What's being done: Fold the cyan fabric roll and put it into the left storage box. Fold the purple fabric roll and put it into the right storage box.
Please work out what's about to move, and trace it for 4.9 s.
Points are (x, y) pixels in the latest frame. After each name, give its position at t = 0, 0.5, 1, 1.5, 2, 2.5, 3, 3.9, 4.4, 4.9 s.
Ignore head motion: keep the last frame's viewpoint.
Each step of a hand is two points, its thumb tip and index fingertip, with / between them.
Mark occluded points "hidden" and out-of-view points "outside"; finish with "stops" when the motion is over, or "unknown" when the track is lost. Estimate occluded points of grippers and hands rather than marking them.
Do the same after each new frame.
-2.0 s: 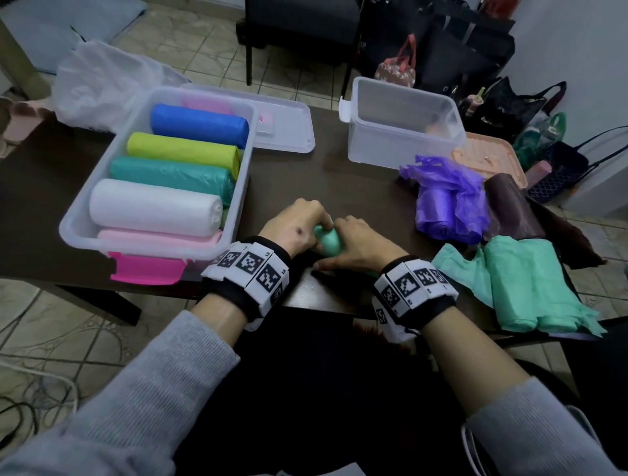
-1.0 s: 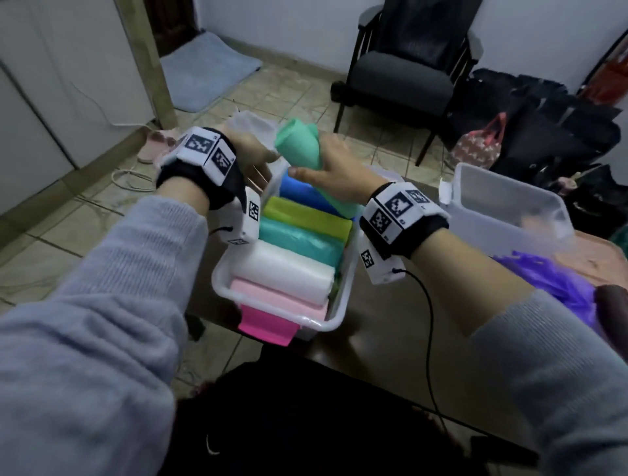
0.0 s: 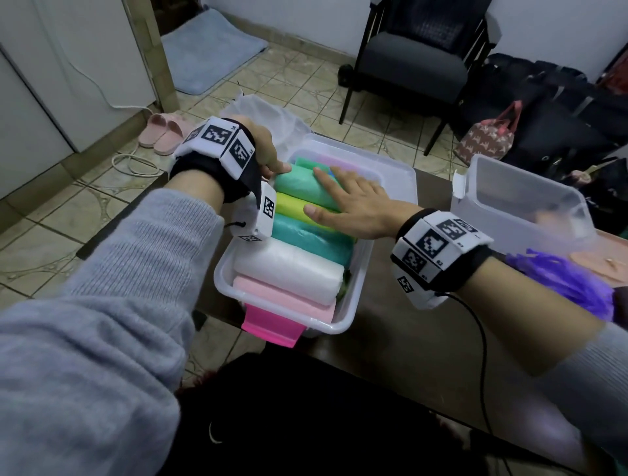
large clear box with pink latch: (296, 249) (296, 249) (296, 249) (296, 249) (296, 249) (309, 250) (300, 247) (377, 275) stops
small clear box with white latches: (523, 209) (523, 209) (523, 209) (523, 209) (523, 209) (523, 209) (523, 209) (523, 209) (528, 215) (494, 222)
left hand: (289, 171)/(265, 176) (288, 181)/(264, 173) (306, 168)/(280, 154) (321, 247)/(305, 214) (321, 256)/(303, 222) (269, 223)/(241, 199) (258, 213)/(237, 204) (445, 332)/(426, 292) (442, 329)/(427, 291) (436, 327)/(404, 283)
right hand: (306, 209)/(315, 170) (294, 231)/(310, 178) (311, 199)/(313, 172) (301, 198)/(306, 168) (306, 198)/(308, 168) (373, 200)/(388, 196) (367, 198)/(372, 192) (604, 238)/(603, 239) (587, 228)/(574, 253) (559, 257)/(554, 248)

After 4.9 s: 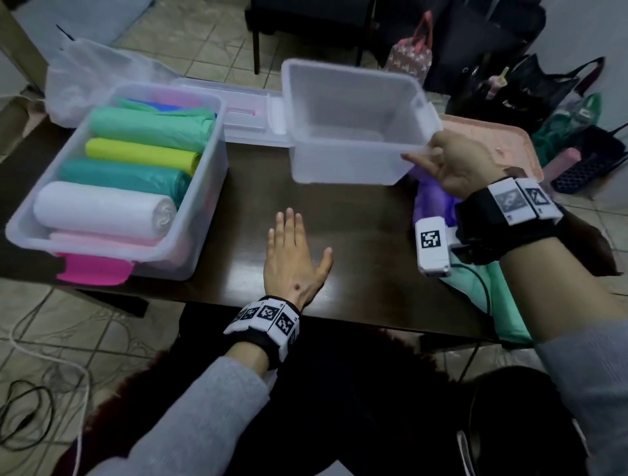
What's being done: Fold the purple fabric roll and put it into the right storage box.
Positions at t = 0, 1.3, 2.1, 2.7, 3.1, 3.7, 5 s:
small clear box with white latches: (355, 125) (301, 154) stops
purple fabric roll: (432, 198) (431, 204) (390, 238) (387, 268) (395, 271) (390, 282) (378, 283)
left hand: (328, 245)/(293, 211) (370, 253)/(351, 217) (351, 217)/(349, 219) (410, 235)/(396, 229) (456, 158)/(442, 158) (497, 76)/(483, 62) (411, 256)/(423, 221)
right hand: (427, 149)/(426, 142) (434, 195)/(441, 193) (386, 269)/(408, 233) (389, 289)/(390, 257) (406, 286)/(397, 251) (384, 310)/(384, 275) (378, 319)/(379, 276)

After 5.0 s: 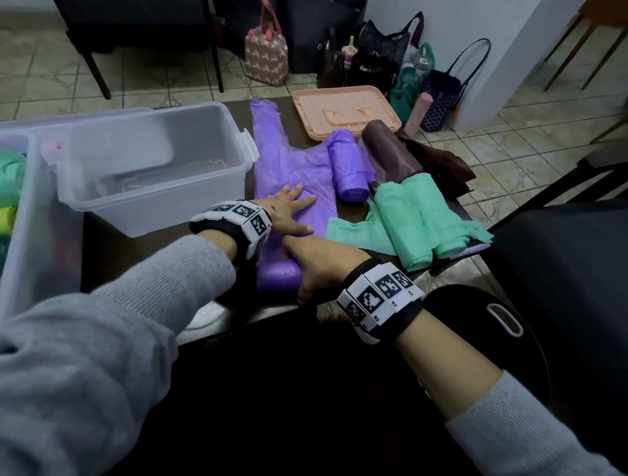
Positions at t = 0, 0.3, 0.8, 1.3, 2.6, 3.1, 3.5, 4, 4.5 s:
purple fabric roll: (292, 267) (293, 268) (298, 262) (308, 254) (291, 249) (292, 250) (283, 262) (294, 244) (306, 237)
left hand: (312, 230)/(313, 194) (308, 228)/(311, 194) (303, 213)/(303, 198) (294, 277)/(295, 242) (284, 245)/(285, 228) (264, 275)/(275, 242) (265, 268)/(281, 237) (281, 257)/(286, 226) (283, 262)/(283, 226)
right hand: (299, 301)/(287, 260) (297, 303)/(289, 264) (288, 282)/(293, 258) (293, 240)/(303, 242) (300, 266)/(300, 238) (297, 261)/(295, 227) (297, 268)/(293, 243) (290, 242)/(293, 223) (353, 225)/(345, 217)

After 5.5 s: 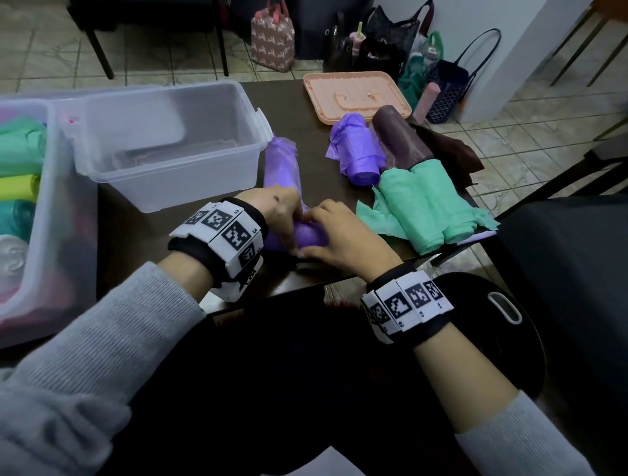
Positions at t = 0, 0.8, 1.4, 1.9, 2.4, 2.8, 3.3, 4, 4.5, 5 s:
purple fabric roll: (306, 234) (299, 231) (294, 228) (291, 231) (291, 229) (289, 231) (274, 230) (166, 113) (166, 188) (177, 186)
left hand: (297, 252)/(298, 230) (279, 243)/(292, 214) (273, 241)/(278, 220) (274, 243)/(284, 217) (267, 228)/(275, 204) (263, 222)/(274, 205) (237, 169)/(232, 201) (154, 194)/(118, 188) (158, 212)/(128, 198) (161, 209)/(120, 198)
right hand: (300, 253)/(302, 220) (291, 255)/(303, 210) (289, 226)/(295, 219) (286, 251)/(292, 219) (288, 225)/(298, 230) (267, 242)/(280, 217) (262, 244)/(272, 222) (152, 134)/(155, 98) (159, 205)/(167, 182) (217, 162)/(229, 167)

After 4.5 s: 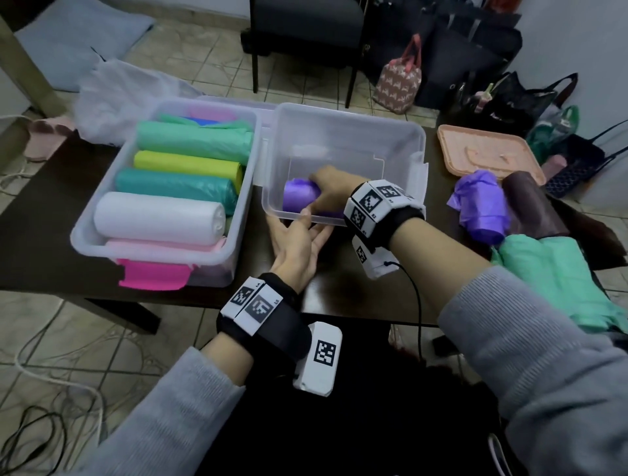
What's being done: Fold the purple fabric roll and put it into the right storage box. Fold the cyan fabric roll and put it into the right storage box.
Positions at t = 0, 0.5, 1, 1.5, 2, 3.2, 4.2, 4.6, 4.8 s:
purple fabric roll: (316, 197) (326, 198) (334, 200) stops
cyan fabric roll: (535, 275) (535, 275) (535, 275) (535, 275) (530, 269) (452, 259) (455, 245) (464, 239) (455, 246)
left hand: (308, 215)/(286, 197) (310, 214)/(279, 195) (310, 191)/(278, 187) (317, 185)/(300, 194) (435, 264)/(421, 235) (461, 294)/(435, 223) (444, 278)/(444, 225) (443, 227)/(446, 230) (424, 214)/(433, 226)
right hand: (304, 209)/(312, 192) (362, 186)/(365, 192) (406, 178)/(417, 168) (412, 175)/(414, 161) (513, 251)/(550, 248) (474, 253)/(458, 250) (471, 249)/(459, 221) (489, 230)/(477, 218) (482, 226)/(471, 224)

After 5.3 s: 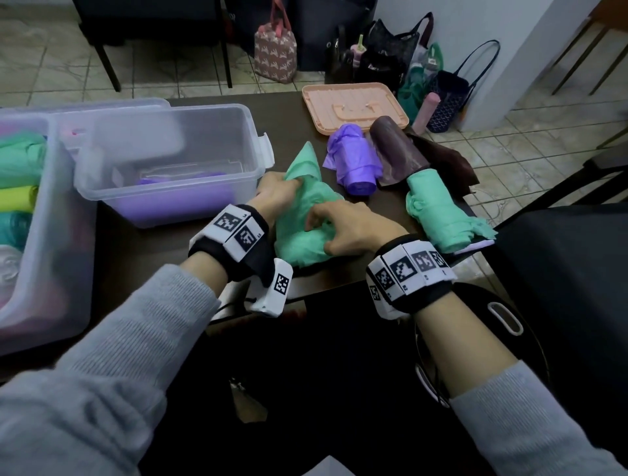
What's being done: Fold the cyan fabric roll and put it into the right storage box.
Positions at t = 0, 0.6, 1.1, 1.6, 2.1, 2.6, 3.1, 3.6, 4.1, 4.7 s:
cyan fabric roll: (309, 238) (320, 243) (314, 244) (312, 249) (317, 232) (317, 222) (317, 215) (327, 224) (316, 222) (312, 219)
left hand: (302, 178)/(307, 188) (313, 98)/(315, 102) (302, 202)/(312, 199) (308, 214)/(311, 202) (302, 227)/(308, 207) (281, 237)/(307, 204) (286, 234)/(306, 198) (291, 237)/(309, 203) (293, 228)/(297, 192) (294, 219)/(297, 205)
right hand: (331, 242)/(305, 227) (325, 260)/(310, 226) (324, 263)/(307, 227) (317, 267)/(303, 237) (312, 231)/(316, 220) (313, 208)/(324, 205) (325, 220)/(323, 200) (328, 209)/(330, 215) (306, 221)/(319, 182) (302, 245)/(306, 178)

